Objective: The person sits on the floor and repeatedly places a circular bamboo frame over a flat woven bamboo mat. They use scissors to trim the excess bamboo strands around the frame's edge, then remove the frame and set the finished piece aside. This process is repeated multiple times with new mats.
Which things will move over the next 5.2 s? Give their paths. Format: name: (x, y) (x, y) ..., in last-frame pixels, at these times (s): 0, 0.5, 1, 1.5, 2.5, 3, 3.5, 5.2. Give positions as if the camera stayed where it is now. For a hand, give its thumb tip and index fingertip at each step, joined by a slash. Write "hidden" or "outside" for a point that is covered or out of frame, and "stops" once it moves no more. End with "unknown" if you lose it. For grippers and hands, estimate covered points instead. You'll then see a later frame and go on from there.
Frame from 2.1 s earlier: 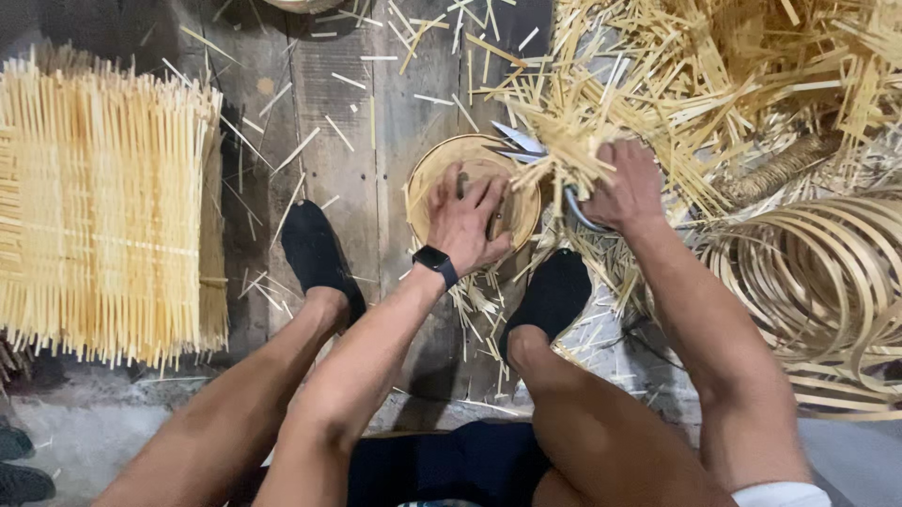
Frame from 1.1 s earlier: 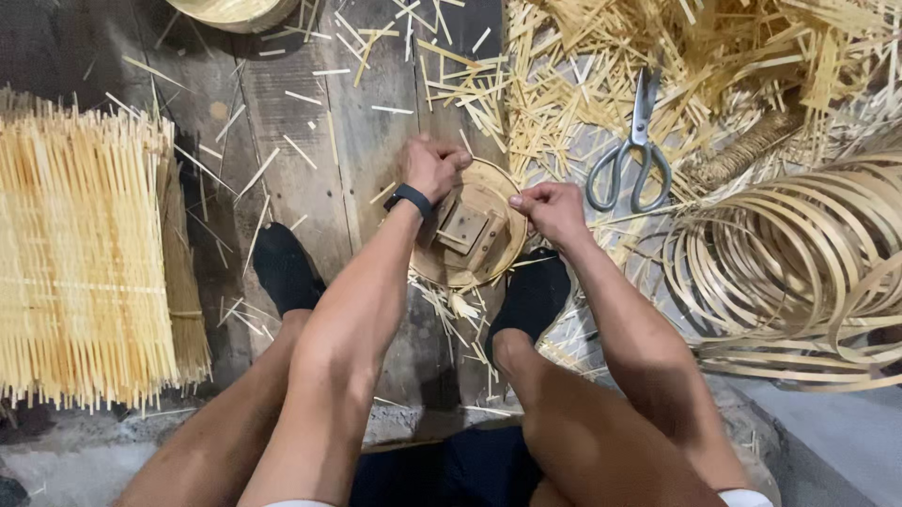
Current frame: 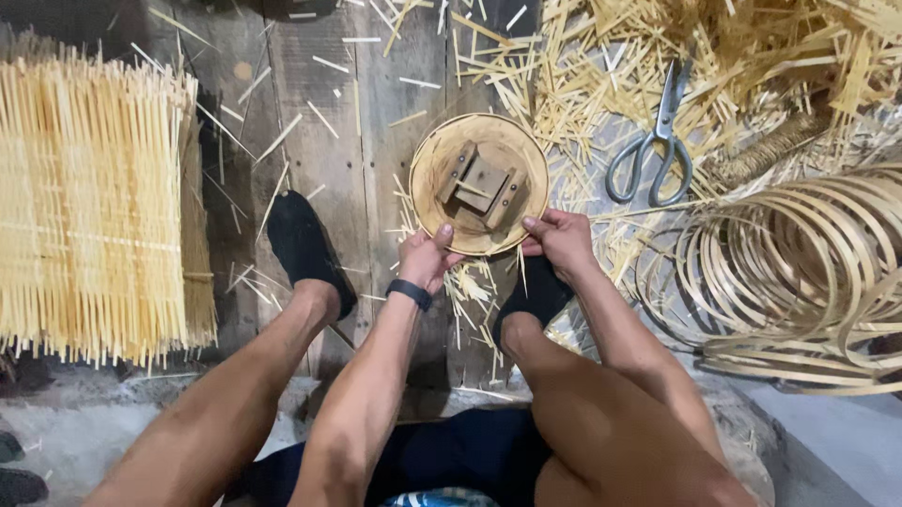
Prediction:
round wooden mold with handle: (479, 184) (473, 174) (502, 202) (587, 190) (615, 213) (571, 199) (477, 167) hidden
round woven bamboo tray: (479, 184) (475, 183) (482, 172) (421, 172) outside outside outside outside
woven bamboo mat: (92, 208) (92, 208) (92, 208) (92, 208) (92, 208) (92, 208) (92, 208) (450, 150)
left hand: (448, 229)/(454, 223) (435, 222)/(443, 222) (451, 195)/(449, 168) (349, 134)/(358, 141) (296, 5)/outside (306, 4)/outside (410, 144)/(409, 133) (460, 240)/(487, 220)
right hand: (526, 219)/(520, 217) (572, 219)/(579, 203) (515, 202)/(515, 173) (648, 205)/(604, 169) (667, 221)/(645, 204) (628, 206)/(596, 187) (537, 160)/(515, 158) (599, 177)/(557, 176)

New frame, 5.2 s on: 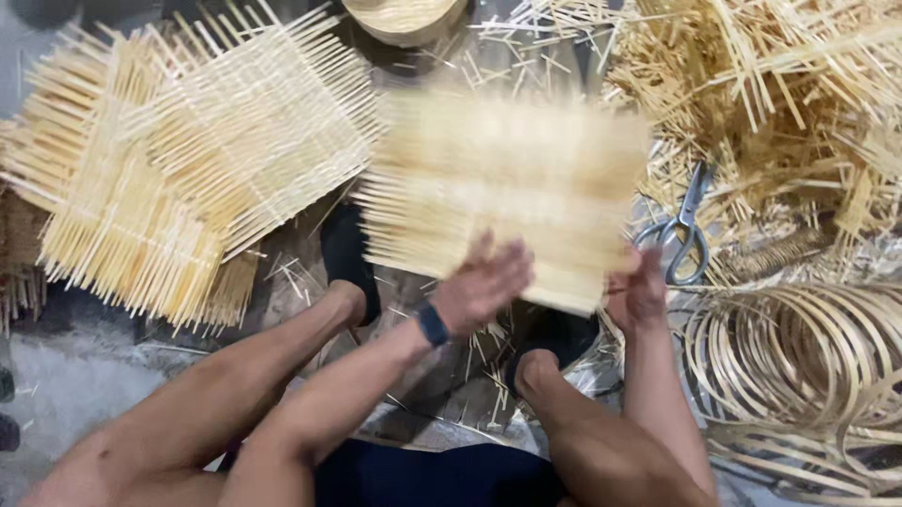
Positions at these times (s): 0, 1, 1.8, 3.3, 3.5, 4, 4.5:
woven bamboo mat: (505, 194) (519, 212) (517, 198) (543, 218) stops
thin bamboo hoop: hidden hidden outside (574, 219) (558, 221) (536, 213) (534, 201)
left hand: (499, 273)/(531, 258) (500, 257)/(528, 237) (506, 278)/(533, 221) (478, 134)/(483, 165) (467, 141)/(464, 171) (470, 189)/(466, 177) (468, 189)/(467, 174)
right hand: (633, 242)/(594, 235) (602, 249)/(605, 231) (844, 456)/(880, 464) (719, 181)/(682, 237) (686, 185)/(670, 246) (603, 219)/(611, 207) (599, 217)/(607, 208)

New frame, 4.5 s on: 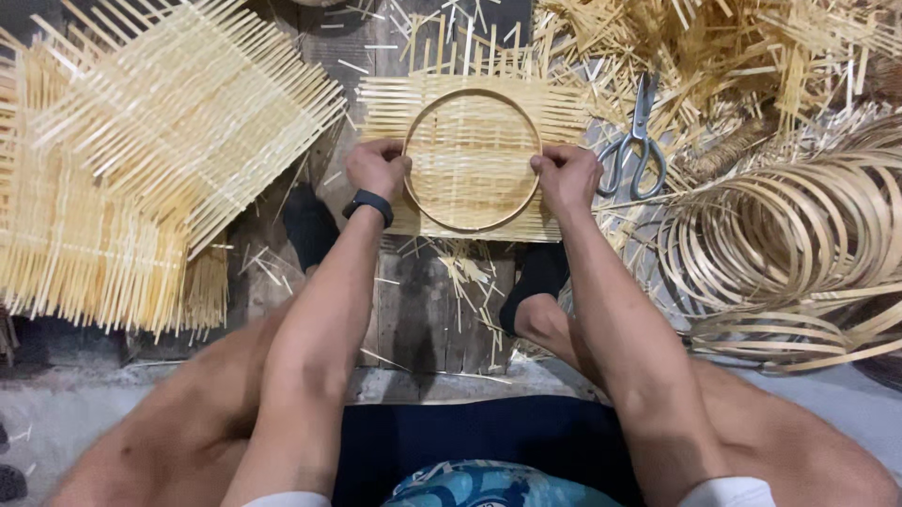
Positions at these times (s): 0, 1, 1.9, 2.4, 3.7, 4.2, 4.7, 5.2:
large metal scissors: (638, 134) (638, 134) (638, 134) (638, 134) (638, 134) (609, 169) (632, 176) (583, 190)
round wooden mold with handle: hidden hidden hidden hidden (496, 149) (472, 166) (480, 168) (479, 164)
woven bamboo mat: (472, 155) (472, 155) (470, 126) (466, 135) (507, 156) (481, 158) stops
left hand: (406, 160)/(401, 145) (402, 166)/(397, 155) (453, 81)/(456, 79) (460, 79)/(454, 89) (463, 194)/(470, 177) (493, 202)/(451, 129) (485, 212)/(481, 130) (498, 209)/(477, 134)
right hand: (537, 161)/(544, 152) (539, 161)/(547, 152) (446, 195)/(451, 147) (486, 77)/(483, 78) (648, 190)/(655, 194) (593, 201)/(602, 195) (598, 191)/(592, 209) (566, 207)/(588, 216)

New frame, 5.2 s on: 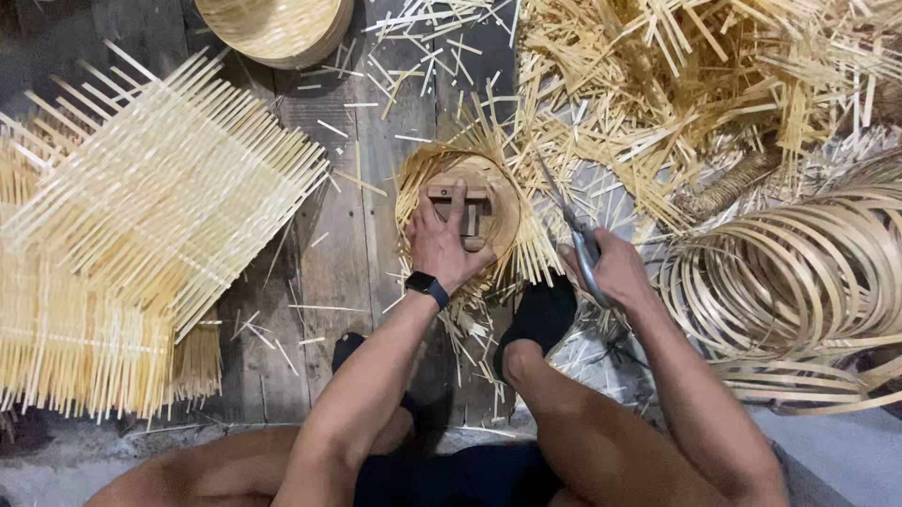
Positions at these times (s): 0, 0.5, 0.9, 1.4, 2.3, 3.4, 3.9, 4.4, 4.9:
large metal scissors: (578, 232) (562, 209) (551, 197) (545, 184) (539, 190) (524, 190) (540, 191) (546, 190) (616, 168)
round wooden mold with handle: (467, 210) (481, 227) (482, 230) (479, 217) (461, 218) (457, 224) (455, 221) (454, 229) (453, 235)
woven bamboo mat: (467, 213) (476, 228) (473, 236) (470, 217) (456, 215) (455, 224) (452, 223) (452, 229) (454, 231)
thin bamboo hoop: (465, 214) (476, 230) (475, 233) (473, 218) (456, 218) (455, 226) (452, 223) (452, 229) (454, 231)
left hand: (490, 253)/(462, 181) (484, 274)/(490, 195) (461, 272)/(499, 208) (500, 244)/(441, 185) (481, 243)/(448, 178) (455, 261)/(476, 194) (470, 260)/(479, 220) (455, 275)/(478, 246) (454, 193)/(429, 171)
right hand: (561, 251)/(585, 256) (567, 226)/(591, 211) (566, 216)/(591, 203) (558, 215)/(585, 194) (579, 202)/(584, 191) (550, 201)/(565, 195) (568, 208)/(581, 199) (570, 204)/(582, 195) (572, 214)/(611, 198)

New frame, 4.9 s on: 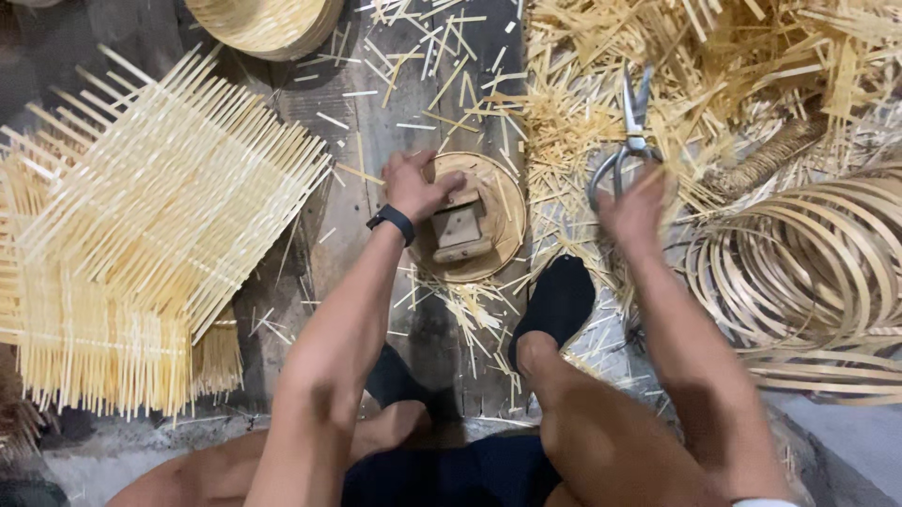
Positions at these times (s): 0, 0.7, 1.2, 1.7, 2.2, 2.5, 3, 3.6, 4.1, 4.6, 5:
round wooden mold with handle: (461, 221) (471, 230) (472, 213) (470, 203) (489, 212) (503, 212) (577, 210) (575, 222) (573, 221) (478, 198) (440, 200)
woven bamboo mat: (462, 217) (475, 226) (471, 219) (466, 205) (469, 195) (463, 187) (420, 187) outside outside outside outside
thin bamboo hoop: (462, 217) (475, 226) (471, 219) (466, 205) (469, 195) (463, 187) (420, 187) outside outside outside outside
left hand: (460, 177)/(435, 154) (412, 191)/(409, 195) (417, 219)/(419, 216) (434, 237)/(440, 237) (449, 190)/(448, 170) (419, 167)/(428, 173) (468, 204)/(443, 176) (294, 79)/(303, 41) (285, 59)/(290, 26) (423, 161)/(432, 179) (276, 186)/(252, 145)
right hand: (589, 193)/(632, 175) (531, 238)/(535, 237) (535, 233)/(533, 241) (518, 234)/(525, 235) (474, 248)/(514, 176) (497, 253)/(533, 170) (585, 250)/(627, 180) (589, 257)/(630, 196) (587, 256)/(631, 192) (559, 177)/(525, 171) (544, 201)/(526, 205)

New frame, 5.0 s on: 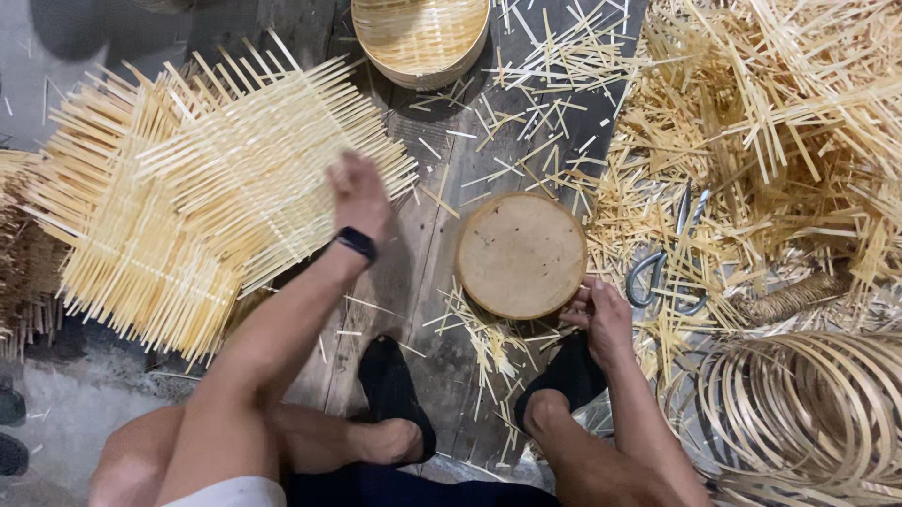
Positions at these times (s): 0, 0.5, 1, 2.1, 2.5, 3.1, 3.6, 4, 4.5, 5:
woven bamboo mat: (275, 166) (281, 105) (528, 243) (523, 245) (524, 237) (524, 247) (531, 242) (540, 245) (557, 259) (557, 259)
left hand: (371, 194)/(368, 155) (291, 166)/(304, 140) (478, 202)/(468, 183) (362, 27)/(346, 43) (428, 173)/(386, 135) (490, 315)/(535, 277) (495, 311)/(538, 274) (500, 313)/(544, 273) (527, 298)/(546, 251) (549, 292)/(553, 248)
right hand: (597, 282)/(577, 280) (614, 277)/(592, 275) (598, 284)/(595, 274) (589, 287)/(587, 277) (581, 274)/(585, 260) (585, 280)/(587, 259) (590, 279)/(591, 258) (712, 352)/(733, 352) outside outside

